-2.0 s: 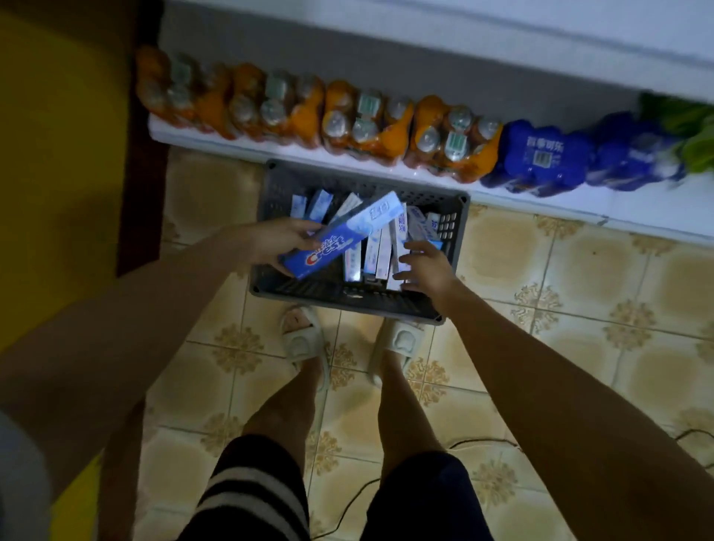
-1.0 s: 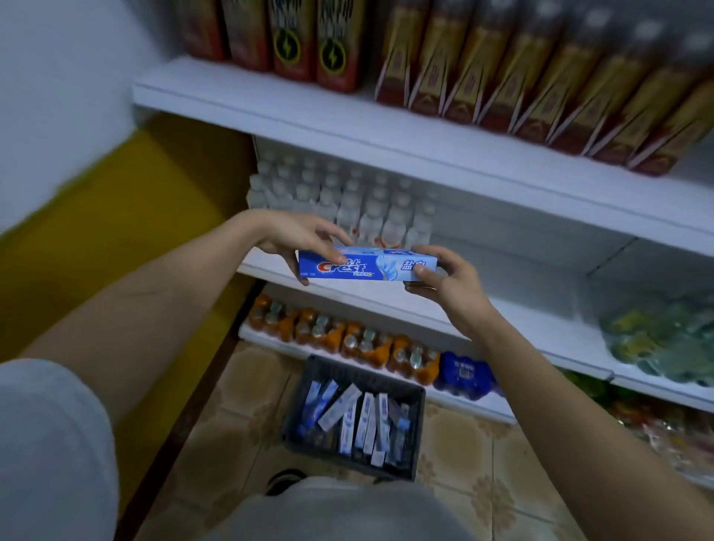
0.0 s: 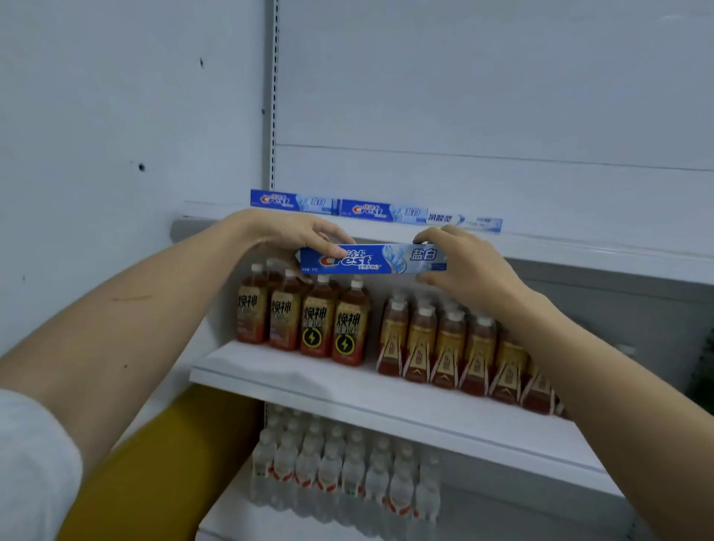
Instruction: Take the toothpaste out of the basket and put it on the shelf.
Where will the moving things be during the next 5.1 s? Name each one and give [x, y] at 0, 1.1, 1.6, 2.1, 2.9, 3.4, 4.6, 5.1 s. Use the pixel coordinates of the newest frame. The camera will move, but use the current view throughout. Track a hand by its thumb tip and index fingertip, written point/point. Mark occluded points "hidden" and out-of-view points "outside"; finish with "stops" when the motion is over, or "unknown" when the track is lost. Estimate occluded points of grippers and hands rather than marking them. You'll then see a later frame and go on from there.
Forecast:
blue Crest toothpaste box: [374, 259] [384, 208] stops
left hand: [346, 257]/[355, 249] [353, 202]/[353, 191] [352, 208]/[352, 199] [357, 179]/[349, 187] [325, 179]/[345, 186] [297, 343]/[321, 344] outside outside
right hand: [420, 275]/[417, 240] [415, 211]/[418, 204] [413, 214]/[415, 206] [423, 209]/[425, 188] [444, 197]/[433, 194] [384, 362]/[377, 354] outside outside

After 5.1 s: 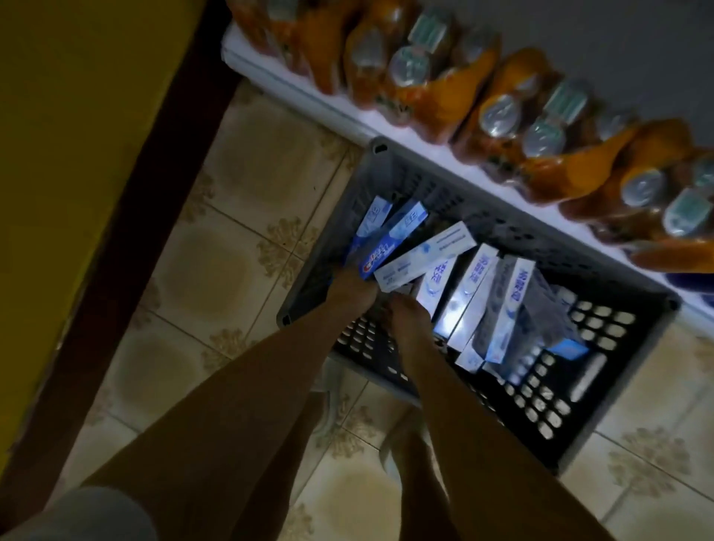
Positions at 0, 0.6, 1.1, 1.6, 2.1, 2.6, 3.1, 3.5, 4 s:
blue Crest toothpaste box: [390, 241] [393, 249] [409, 347] hidden hidden hidden hidden hidden hidden
left hand: [380, 281]/[364, 259] [373, 287]/[361, 275] [367, 378]/[358, 357] unknown
right hand: [388, 296]/[378, 300] [379, 287]/[371, 294] [423, 320]/[408, 337] unknown

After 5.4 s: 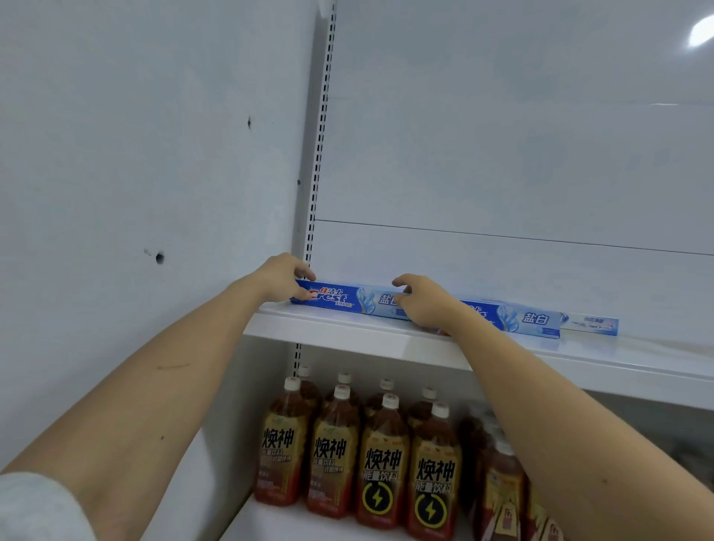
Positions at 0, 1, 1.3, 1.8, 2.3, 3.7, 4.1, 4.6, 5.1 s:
left hand: [315, 293]/[314, 277] [437, 280]/[439, 283] [463, 439]/[477, 424] outside outside unknown
right hand: [401, 293]/[394, 281] [527, 316]/[489, 313] [588, 438]/[527, 424] outside outside outside outside outside outside

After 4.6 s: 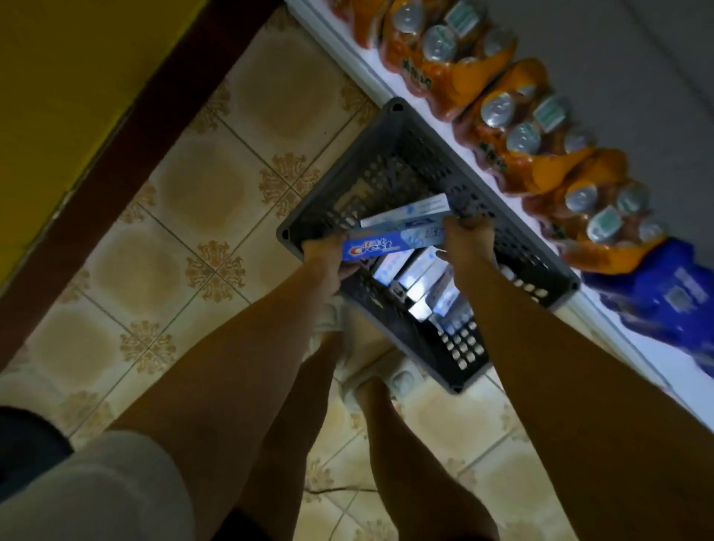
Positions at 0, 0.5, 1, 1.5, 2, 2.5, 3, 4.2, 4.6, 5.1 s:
blue Crest toothpaste box: [394, 240] [589, 482] hidden hidden hidden hidden hidden hidden hidden hidden
left hand: [348, 230]/[338, 238] [365, 379]/[359, 322] unknown
right hand: [446, 219]/[454, 227] outside unknown

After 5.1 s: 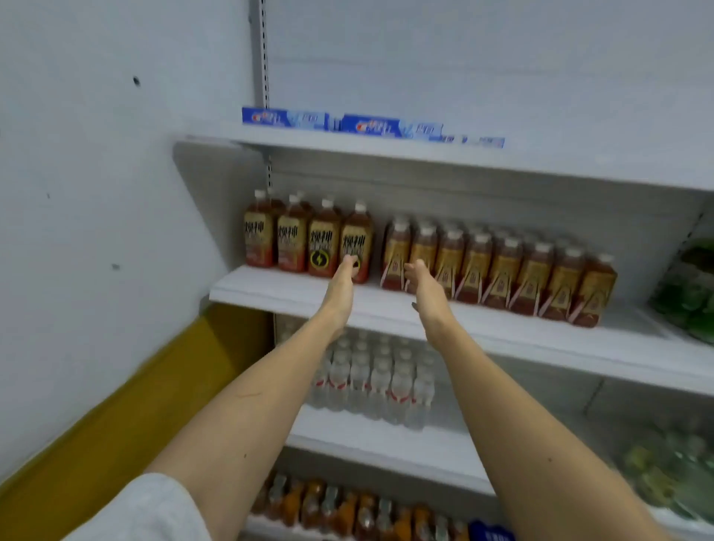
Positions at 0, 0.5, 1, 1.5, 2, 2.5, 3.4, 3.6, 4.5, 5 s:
left hand: [347, 256]/[356, 258] [343, 395]/[353, 399] [395, 505]/[398, 518] outside outside outside outside outside outside outside
right hand: [417, 261]/[407, 265] [406, 411]/[396, 413] [433, 517]/[423, 527] outside outside outside outside outside outside outside

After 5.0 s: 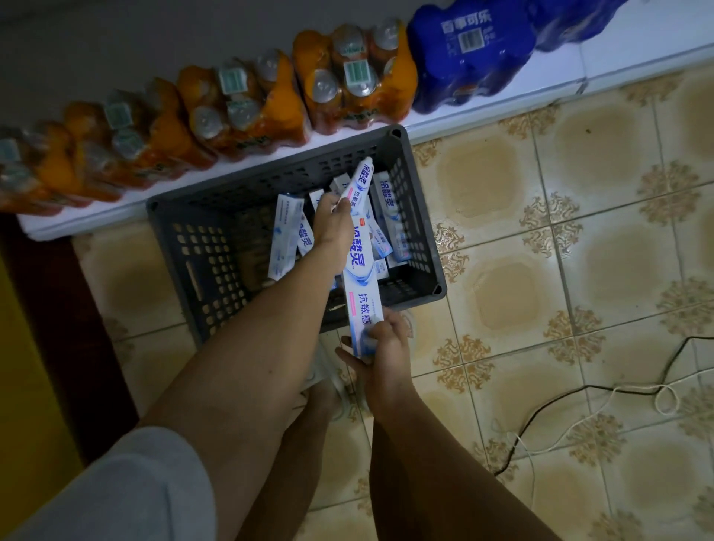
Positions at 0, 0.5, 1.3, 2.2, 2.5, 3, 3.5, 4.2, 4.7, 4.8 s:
white toothpaste box with blue end: [360, 284] [245, 351] hidden hidden hidden hidden hidden hidden hidden hidden
white toothpaste tube: [357, 192] [312, 172] hidden hidden hidden hidden hidden hidden hidden hidden
left hand: [343, 199]/[347, 207] [284, 177]/[290, 189] unknown
right hand: [365, 326]/[364, 313] [321, 74]/[307, 120] unknown

